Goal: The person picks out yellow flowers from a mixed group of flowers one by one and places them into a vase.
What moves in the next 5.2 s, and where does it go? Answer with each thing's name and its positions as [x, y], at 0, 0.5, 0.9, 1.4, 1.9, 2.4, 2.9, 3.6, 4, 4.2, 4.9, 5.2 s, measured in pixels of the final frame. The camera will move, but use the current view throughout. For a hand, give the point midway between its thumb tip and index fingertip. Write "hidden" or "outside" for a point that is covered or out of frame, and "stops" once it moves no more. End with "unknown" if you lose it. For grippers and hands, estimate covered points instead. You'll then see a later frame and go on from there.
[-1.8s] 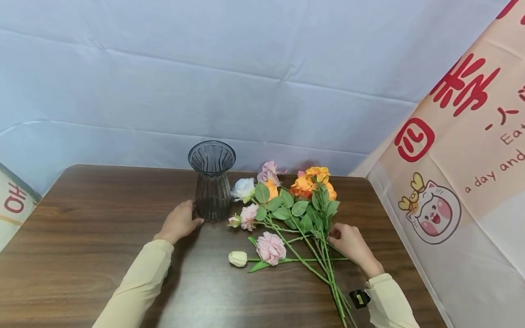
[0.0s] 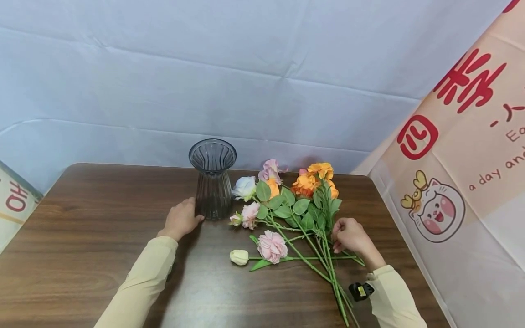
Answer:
yellow-orange carnation: [326, 196] [331, 194] [338, 189] [352, 179] [353, 180] [346, 188] [346, 189] [342, 189] [337, 190] stops
right hand: [340, 234] [343, 233] [344, 230] [353, 219] [346, 216] [332, 215] [323, 214] [315, 210] [310, 209] [309, 209] [309, 205] [308, 204]

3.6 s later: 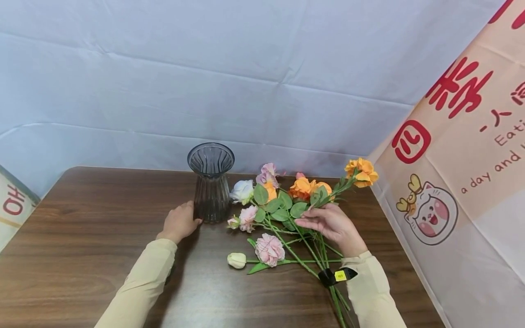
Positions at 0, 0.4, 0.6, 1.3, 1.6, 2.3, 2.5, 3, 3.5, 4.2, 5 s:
yellow-orange carnation: [338, 191] [333, 192] [332, 193] [330, 193] [331, 194] [332, 192] [334, 191] [338, 184] [341, 167] [347, 143] [331, 133]
right hand: [311, 213] [307, 212] [306, 212] [306, 207] [305, 206] [306, 201] [307, 199] [312, 190] [314, 172] [312, 147] [289, 143]

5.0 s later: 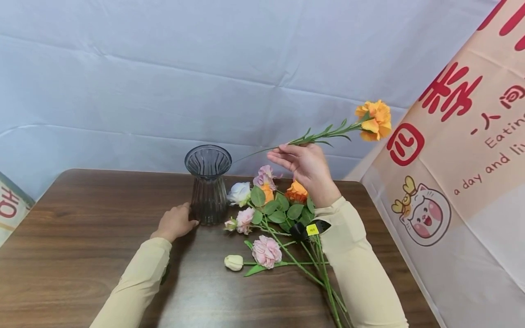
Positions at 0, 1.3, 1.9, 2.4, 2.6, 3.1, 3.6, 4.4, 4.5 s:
yellow-orange carnation: [326, 135] [290, 135] [273, 137] [252, 130] stops
right hand: [286, 145] [251, 158] [246, 169] [259, 171] [263, 173] [277, 176] [295, 188] [314, 213] [316, 217]

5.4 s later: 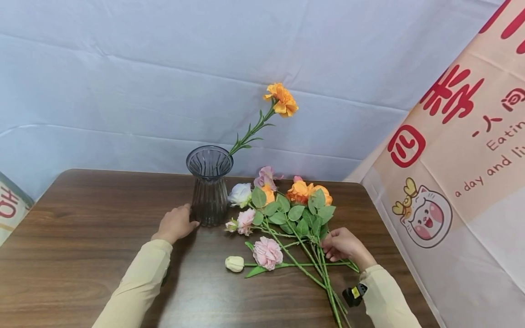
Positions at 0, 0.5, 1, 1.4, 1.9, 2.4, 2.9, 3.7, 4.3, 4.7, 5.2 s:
yellow-orange rose with leaves: [313, 226] [313, 226] [314, 226] [317, 226] [318, 224] [320, 224] [325, 220] [328, 220] stops
right hand: [326, 246] [324, 249] [326, 248] [328, 246] [328, 245] [329, 245] [331, 243] [332, 240] [331, 235] [330, 234] [321, 232]

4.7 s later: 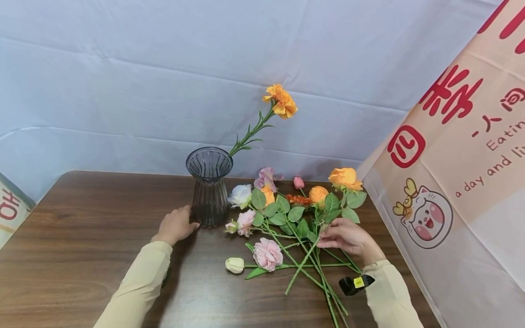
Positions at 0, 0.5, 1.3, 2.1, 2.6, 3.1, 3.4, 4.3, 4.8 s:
yellow-orange rose with leaves: [331, 217] [329, 218] [328, 216] [327, 210] [327, 203] [326, 196] [324, 190] [321, 172] [323, 159]
right hand: [330, 234] [321, 233] [316, 228] [316, 220] [313, 212] [312, 205] [309, 198] [303, 178] [306, 167]

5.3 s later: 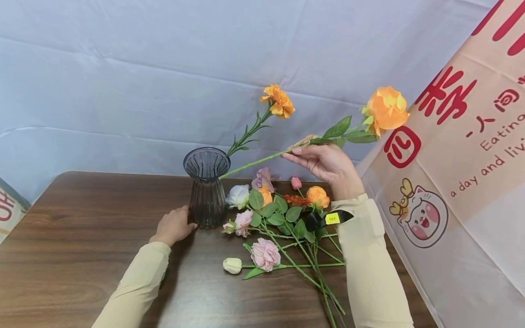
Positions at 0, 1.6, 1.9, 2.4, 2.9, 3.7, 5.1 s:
yellow-orange rose with leaves: [322, 140] [296, 126] [291, 130] [281, 132] [276, 133] [267, 132] [251, 138]
right hand: [303, 150] [268, 143] [264, 146] [257, 150] [253, 153] [247, 155] [246, 162]

